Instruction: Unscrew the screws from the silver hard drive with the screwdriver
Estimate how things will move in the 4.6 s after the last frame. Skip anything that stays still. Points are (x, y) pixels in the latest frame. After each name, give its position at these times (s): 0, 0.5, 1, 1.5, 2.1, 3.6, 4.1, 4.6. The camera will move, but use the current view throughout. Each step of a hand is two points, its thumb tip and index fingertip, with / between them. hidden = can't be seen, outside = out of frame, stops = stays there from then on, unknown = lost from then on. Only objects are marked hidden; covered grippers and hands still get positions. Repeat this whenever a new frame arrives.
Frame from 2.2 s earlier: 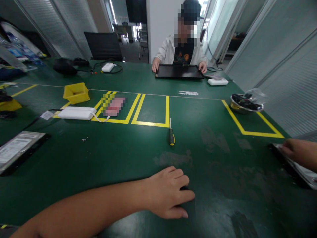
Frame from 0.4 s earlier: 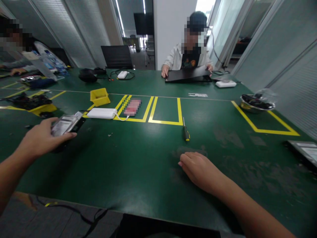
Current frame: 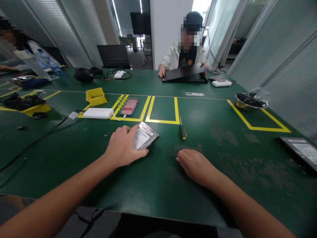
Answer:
silver hard drive: (142, 138) (157, 141) (162, 154) (163, 156) stops
left hand: (146, 148)/(138, 125) (162, 151)/(153, 130) (163, 149)/(158, 139) (155, 143)/(158, 137) (118, 138)/(118, 135) (54, 154)/(31, 159) (62, 148)/(53, 154) unknown
right hand: (178, 159)/(180, 162) (176, 160)/(178, 163) (175, 160)/(173, 151) (165, 186)/(164, 150) (164, 180)/(162, 151) (164, 181)/(162, 152) unknown

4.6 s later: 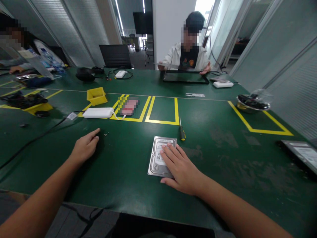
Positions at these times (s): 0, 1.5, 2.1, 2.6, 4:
small silver screw: hidden hidden (146, 134) (156, 133) (155, 135)

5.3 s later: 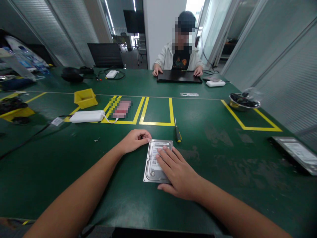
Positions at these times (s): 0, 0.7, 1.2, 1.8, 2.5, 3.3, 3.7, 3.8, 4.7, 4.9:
small silver screw: (150, 139) (150, 140) (156, 129) (154, 129) (150, 139) stops
left hand: (151, 140)/(151, 141) (150, 139)/(150, 140) (153, 131)/(155, 129) (154, 127)/(154, 129) (152, 138)/(151, 137) (151, 141)/(150, 139) (150, 140)/(150, 140) (150, 140)/(150, 140) (151, 141)/(152, 140) (151, 142)/(153, 140)

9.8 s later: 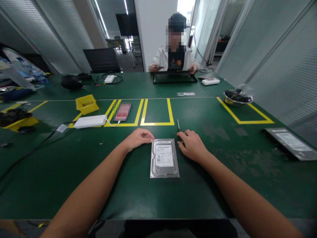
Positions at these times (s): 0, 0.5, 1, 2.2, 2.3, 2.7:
black and yellow screwdriver: (179, 132) (186, 131) (188, 125) (154, 122) stops
right hand: (179, 141)/(178, 136) (184, 137)/(182, 130) (188, 128)/(187, 121) (155, 119)/(155, 115) stops

